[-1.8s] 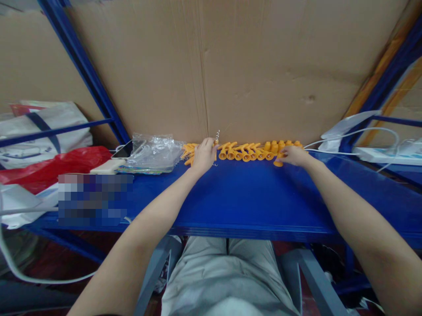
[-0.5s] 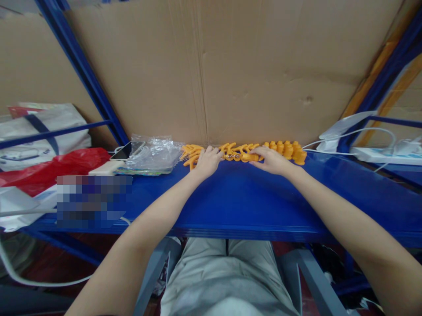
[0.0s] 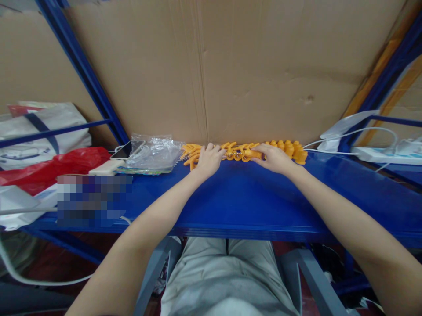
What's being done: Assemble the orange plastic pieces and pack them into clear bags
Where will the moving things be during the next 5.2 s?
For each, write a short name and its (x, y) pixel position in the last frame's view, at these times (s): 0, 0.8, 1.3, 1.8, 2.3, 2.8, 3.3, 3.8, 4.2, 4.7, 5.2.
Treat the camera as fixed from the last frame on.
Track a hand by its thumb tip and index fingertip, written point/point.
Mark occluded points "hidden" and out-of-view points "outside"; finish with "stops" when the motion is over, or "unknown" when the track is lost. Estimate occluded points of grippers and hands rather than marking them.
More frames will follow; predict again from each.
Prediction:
orange T-handle corkscrew: (223, 154) (231, 155) (230, 154) (230, 154) (230, 155) (230, 154) (230, 154) (230, 154) (229, 155) (229, 142) (225, 145)
orange plastic corkscrew sleeve: (254, 154) (248, 155) (246, 154) (245, 154) (244, 155) (244, 153) (243, 153) (243, 153) (242, 154) (245, 141) (239, 145)
left hand: (224, 156)/(224, 156) (229, 158)/(231, 156) (227, 157)/(229, 157) (227, 157)/(229, 157) (226, 157)/(228, 158) (227, 156)/(228, 156) (228, 156)/(228, 157) (230, 156)/(228, 157) (229, 156)/(227, 157) (212, 152)/(218, 144) (208, 165)/(212, 165)
right hand: (253, 158)/(247, 152) (249, 158)/(240, 151) (246, 160)/(243, 149) (249, 144)/(249, 158) (247, 157)/(248, 154) (246, 157)/(247, 151) (245, 156)/(246, 151) (246, 151)/(246, 151) (246, 156)/(246, 150) (248, 145)/(247, 136) (240, 149)/(233, 149)

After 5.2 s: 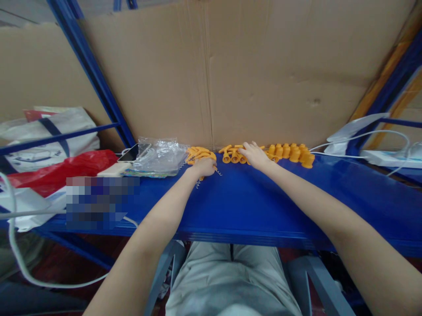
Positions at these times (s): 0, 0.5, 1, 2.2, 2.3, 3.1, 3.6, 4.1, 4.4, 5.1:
orange T-handle corkscrew: (212, 167) (213, 167) (215, 156) (224, 165) (225, 166) (229, 161) (227, 159) (230, 161) stops
orange plastic corkscrew sleeve: (307, 159) (307, 159) (307, 159) (296, 164) (296, 165) (280, 157) (267, 155) (262, 159) stops
left hand: (213, 168)/(216, 168) (213, 168)/(217, 169) (217, 153)/(220, 154) (227, 166)/(225, 166) (228, 167)/(226, 167) (230, 162)/(227, 163) (227, 161)/(227, 159) (229, 162)/(230, 163) stops
right hand: (245, 152)/(238, 151) (247, 158)/(236, 150) (294, 148)/(293, 139) unknown

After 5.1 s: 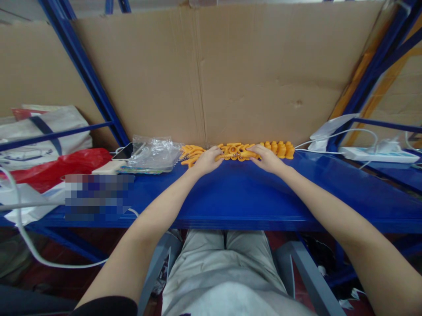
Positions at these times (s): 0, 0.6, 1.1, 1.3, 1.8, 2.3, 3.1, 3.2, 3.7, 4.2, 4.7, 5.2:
orange plastic corkscrew sleeve: (248, 155) (245, 157) (237, 153) (238, 156) (236, 151) (236, 153) stops
right hand: (250, 157)/(244, 151) (244, 159)/(239, 153) (237, 156)/(230, 151) (237, 158)/(230, 151) (239, 151)/(238, 147) (236, 155)/(237, 150) (236, 155)/(241, 154) (237, 152)/(242, 157) (237, 158)/(239, 153) (238, 158)/(239, 157) (239, 151)/(243, 161) (237, 155)/(243, 157)

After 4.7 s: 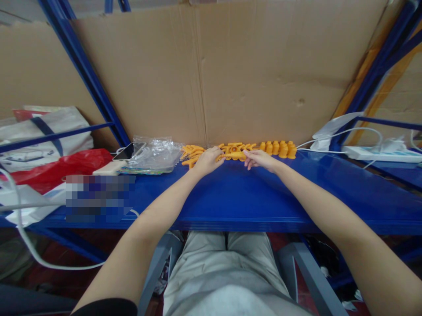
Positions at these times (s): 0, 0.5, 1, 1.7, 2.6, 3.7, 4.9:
orange plastic corkscrew sleeve: (239, 155) (238, 155) (238, 155) (238, 155) (239, 153) (239, 155) (257, 150)
left hand: (223, 158)/(223, 157) (223, 157)/(223, 157) (224, 158)/(224, 158) (225, 157)/(225, 158) (225, 156)/(225, 155) (227, 157)/(225, 157) (202, 167)/(206, 166)
right hand: (240, 151)/(244, 161) (238, 155)/(244, 157) (238, 152)/(243, 159) (238, 149)/(245, 158) (238, 147)/(243, 157) (237, 158)/(234, 152) (256, 151)/(261, 149)

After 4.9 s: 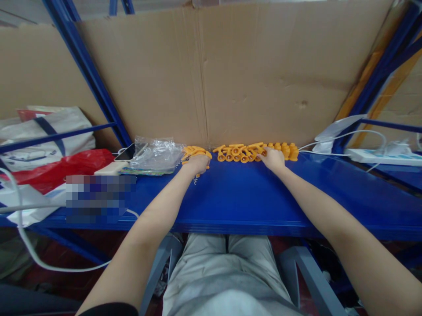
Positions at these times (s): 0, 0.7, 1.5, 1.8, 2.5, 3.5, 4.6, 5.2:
orange T-handle corkscrew: (200, 170) (204, 173) (220, 173) (223, 170) (222, 158) stops
orange plastic corkscrew sleeve: hidden hidden (286, 153) (282, 158) (250, 155) (242, 156) stops
left hand: (203, 168)/(207, 167) (206, 168)/(212, 166) (211, 174)/(214, 173) (215, 172)/(218, 171) (219, 161)/(219, 154) (221, 159)/(221, 153) stops
right hand: (258, 153)/(262, 150) (255, 151)/(262, 149) (283, 155)/(282, 149) (277, 158)/(280, 156) (250, 159)/(245, 155) (240, 159)/(233, 152) (241, 154)/(241, 155) (242, 153)/(240, 154)

